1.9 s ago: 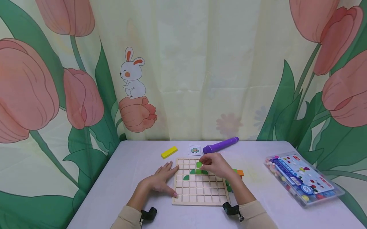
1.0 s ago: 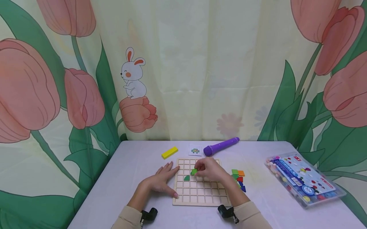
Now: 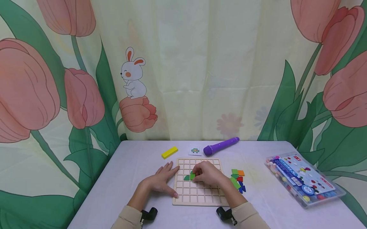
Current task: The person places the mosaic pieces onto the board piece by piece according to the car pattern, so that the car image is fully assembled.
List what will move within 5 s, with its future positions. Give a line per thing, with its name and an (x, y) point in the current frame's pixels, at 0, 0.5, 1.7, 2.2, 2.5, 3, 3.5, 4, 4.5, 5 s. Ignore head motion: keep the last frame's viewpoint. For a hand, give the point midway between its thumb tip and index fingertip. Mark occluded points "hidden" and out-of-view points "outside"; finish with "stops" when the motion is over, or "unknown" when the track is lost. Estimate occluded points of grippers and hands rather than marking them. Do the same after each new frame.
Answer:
right hand: (194, 179) (194, 179) (206, 166) (216, 164) (219, 164) (225, 166) (234, 168) (241, 173) stops

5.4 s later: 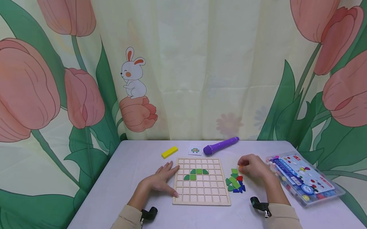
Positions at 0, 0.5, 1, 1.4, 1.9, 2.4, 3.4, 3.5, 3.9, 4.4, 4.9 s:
orange square tile: (241, 169) (233, 161) (223, 160) (219, 160) (213, 162) (207, 167) (200, 176) stops
right hand: (241, 169) (233, 161) (225, 159) (222, 160) (215, 164) (209, 169) (201, 179) (201, 179) (200, 179) (200, 179) (205, 173)

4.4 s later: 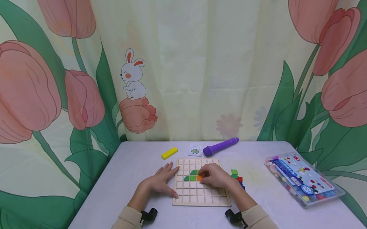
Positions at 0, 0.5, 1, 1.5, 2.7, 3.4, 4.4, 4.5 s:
right hand: (200, 180) (205, 174) (215, 166) (225, 164) (242, 180) stops

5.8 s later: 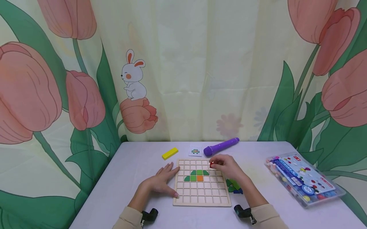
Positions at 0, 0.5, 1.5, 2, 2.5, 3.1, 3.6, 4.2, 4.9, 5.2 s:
red square tile: (212, 165) (207, 174) (207, 179) stops
right hand: (213, 165) (207, 174) (207, 178) (207, 179) (207, 180) (210, 173) (219, 166) (230, 168) (237, 178) (237, 179)

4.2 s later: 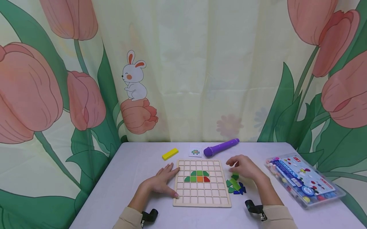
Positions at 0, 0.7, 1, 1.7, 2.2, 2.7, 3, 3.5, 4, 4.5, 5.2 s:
dark green quarter-circle tile: (235, 177) (234, 177) (234, 177) (236, 176) (232, 170) (222, 169) (218, 169) (213, 175) (212, 178) stops
right hand: (230, 169) (237, 179) (237, 179) (239, 179) (233, 172) (223, 169) (220, 169) (213, 175) (213, 179) stops

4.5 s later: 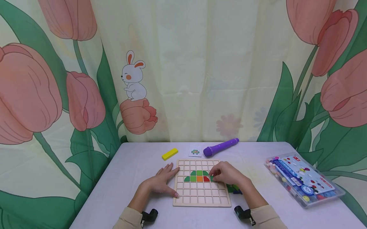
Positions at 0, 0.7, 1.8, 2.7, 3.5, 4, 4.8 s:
dark green quarter-circle tile: (229, 183) (229, 183) (229, 183) (228, 182) (227, 181) (220, 173) (198, 171)
right hand: (213, 180) (213, 181) (228, 172) (230, 183) (229, 182) (222, 172) (199, 171)

